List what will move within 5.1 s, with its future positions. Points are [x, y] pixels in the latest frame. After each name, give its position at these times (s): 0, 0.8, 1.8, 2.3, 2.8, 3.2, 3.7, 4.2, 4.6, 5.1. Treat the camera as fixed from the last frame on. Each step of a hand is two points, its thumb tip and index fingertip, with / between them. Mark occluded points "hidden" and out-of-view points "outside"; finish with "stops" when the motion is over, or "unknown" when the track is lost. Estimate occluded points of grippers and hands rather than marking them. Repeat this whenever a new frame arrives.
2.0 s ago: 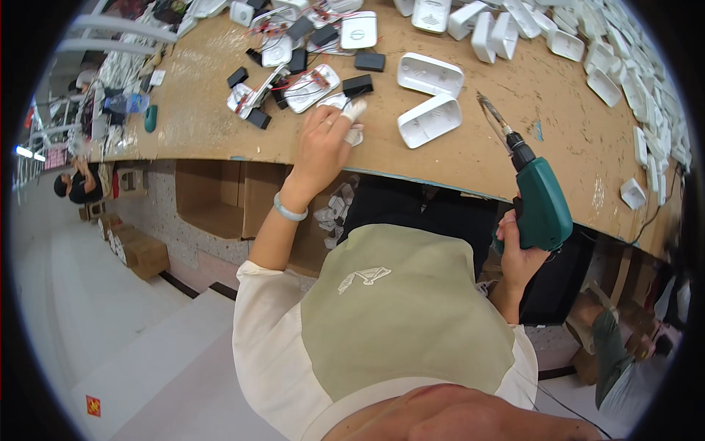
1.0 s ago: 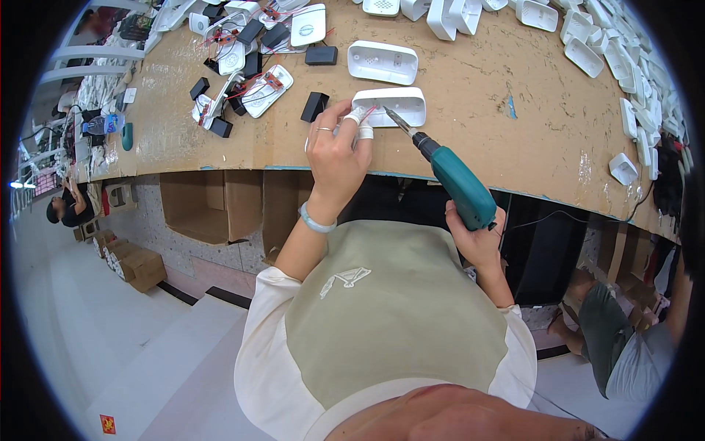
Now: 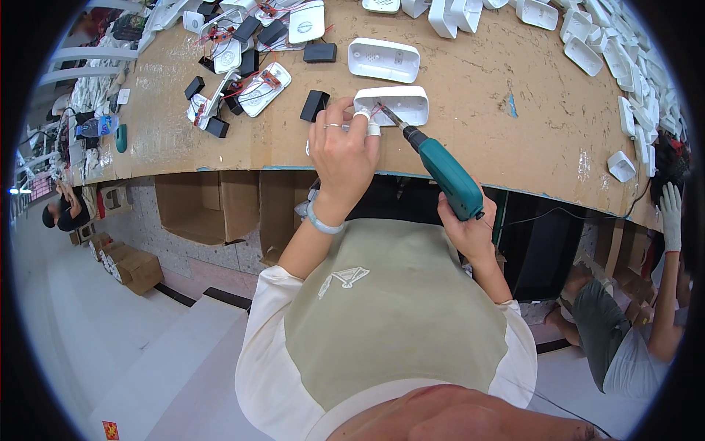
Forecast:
green soldering gun: [444, 172] [453, 173] [467, 187] [445, 168] [445, 168] [444, 168] [443, 167] [470, 183] [517, 199] [517, 193]
white plastic shell: [391, 106] [391, 107] [390, 105] [391, 106] [391, 107] [391, 106] [391, 106] [392, 106] [380, 118] [313, 192]
white wired cover with black battery: [328, 143] [328, 143] [328, 143] [328, 143] [328, 143] [328, 143] [328, 143] [328, 143] [312, 147] [314, 203]
left hand: [368, 127]/[362, 121] [368, 127]/[362, 121] [362, 130]/[359, 121] [366, 121]/[361, 110] [366, 121]/[361, 110] [366, 122]/[362, 111] [365, 120]/[362, 110] [367, 120]/[362, 109] [352, 141]/[347, 135] [307, 215]/[309, 216]
right hand: [442, 198]/[447, 178] [445, 202]/[450, 187] [452, 210]/[456, 200] [443, 193]/[448, 171] [444, 195]/[448, 173] [444, 193]/[448, 171] [444, 196]/[448, 173] [456, 209]/[462, 193] [483, 217]/[494, 204] [481, 212]/[498, 189]

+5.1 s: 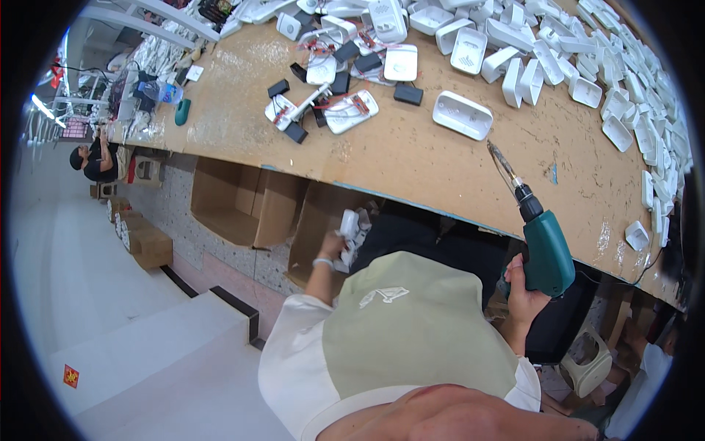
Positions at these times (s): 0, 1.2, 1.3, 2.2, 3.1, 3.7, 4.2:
green soldering gun: [544, 245] [547, 208] [546, 209] [554, 229] [539, 227] [515, 221] [520, 228]
white plastic shell: [463, 115] [463, 115] [463, 115] [463, 115] [463, 115] [463, 141] [466, 139]
white wired cover with black battery: [350, 111] [350, 111] [350, 111] [350, 111] [370, 139] [419, 178] [448, 173]
white cover with oval logo: [289, 25] [323, 52] [320, 56] [312, 58] stops
left hand: [339, 244]/[341, 245] [317, 54]/[305, 44] [312, 56]/[300, 46] [440, 125]/[435, 98] [374, 135]/[373, 125] [446, 166]/[447, 156] [446, 166]/[447, 161]
right hand: [513, 258]/[529, 240] [520, 229]/[534, 213] [518, 229]/[532, 212] [522, 243]/[533, 232] [512, 241]/[520, 230] [498, 241]/[504, 235] [503, 247]/[509, 240]

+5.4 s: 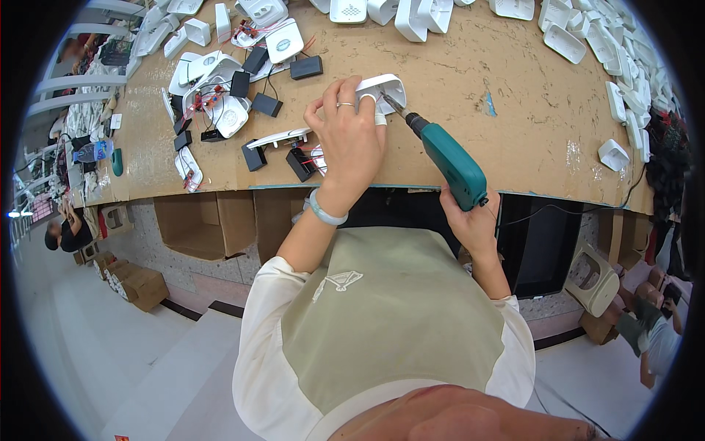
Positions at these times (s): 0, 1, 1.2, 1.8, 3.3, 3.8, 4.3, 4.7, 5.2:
green soldering gun: [448, 158] [444, 159] [444, 159] [471, 175] [478, 185] [474, 171] [448, 151] [443, 147] [440, 148]
white wired cover with black battery: [324, 157] [324, 157] [324, 157] [324, 157] [353, 150] [353, 141] [327, 151] stops
left hand: [375, 117]/[368, 107] [375, 116]/[367, 106] [374, 116]/[368, 106] [374, 116]/[367, 106] [341, 148]/[333, 126] [360, 129]/[358, 127] [371, 103]/[365, 96] [369, 101]/[365, 91] [368, 102]/[364, 89]
right hand: [444, 188]/[451, 170] [445, 188]/[450, 165] [445, 188]/[450, 166] [456, 204]/[462, 190] [457, 210]/[464, 202] [459, 195]/[460, 193] [444, 182]/[453, 161] [441, 177]/[449, 155] [440, 179]/[448, 158]

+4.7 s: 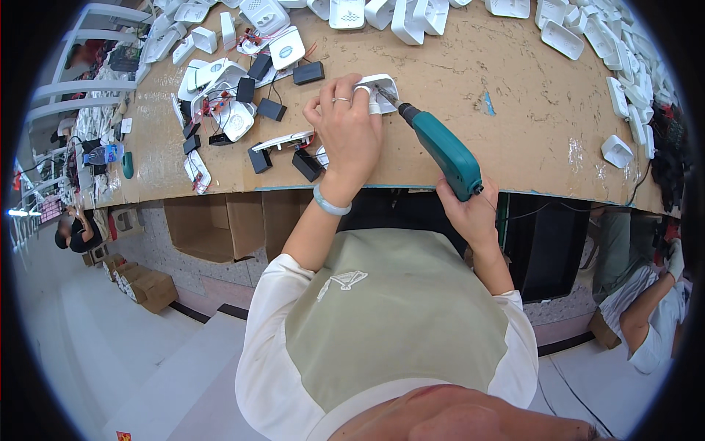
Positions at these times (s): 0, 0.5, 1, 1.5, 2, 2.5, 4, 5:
green soldering gun: [443, 148] [440, 148] [441, 149] [442, 149] [490, 181] [560, 199] [556, 194] [511, 185]
white plastic shell: [366, 95] [365, 95] [366, 95] [366, 94] [366, 94] [381, 174] hidden hidden
white wired cover with black battery: [329, 153] [329, 153] [329, 153] [329, 153] [329, 153] [366, 198] hidden hidden
white plastic shell: hidden hidden hidden hidden hidden hidden [417, 47] [381, 82]
left hand: [370, 104]/[365, 95] [369, 105]/[365, 93] [370, 105]/[366, 93] [369, 105]/[367, 93] [368, 108]/[362, 95] [375, 176]/[368, 146] [388, 50]/[409, 17] [315, 152]/[330, 136]
right hand: [442, 177]/[449, 155] [441, 179]/[448, 158] [442, 181]/[449, 159] [442, 179]/[449, 158] [467, 208]/[471, 205] [517, 211]/[538, 193] [521, 208]/[537, 190] [477, 208]/[483, 200]

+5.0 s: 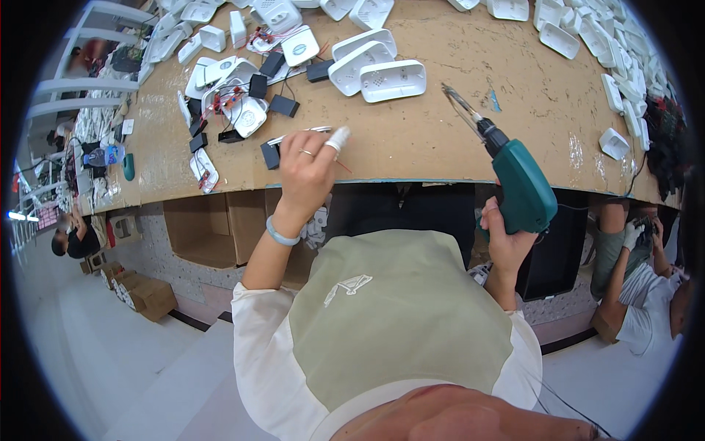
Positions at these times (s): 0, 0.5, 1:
green soldering gun: [519, 176] [473, 146] [466, 142]
white wired cover with black battery: [302, 135] [339, 121] [339, 123]
left hand: [328, 149]/[344, 132] [389, 103]/[389, 90] [390, 100]/[390, 91]
right hand: [488, 200]/[493, 191] [464, 177]/[473, 162] [460, 173]/[468, 157]

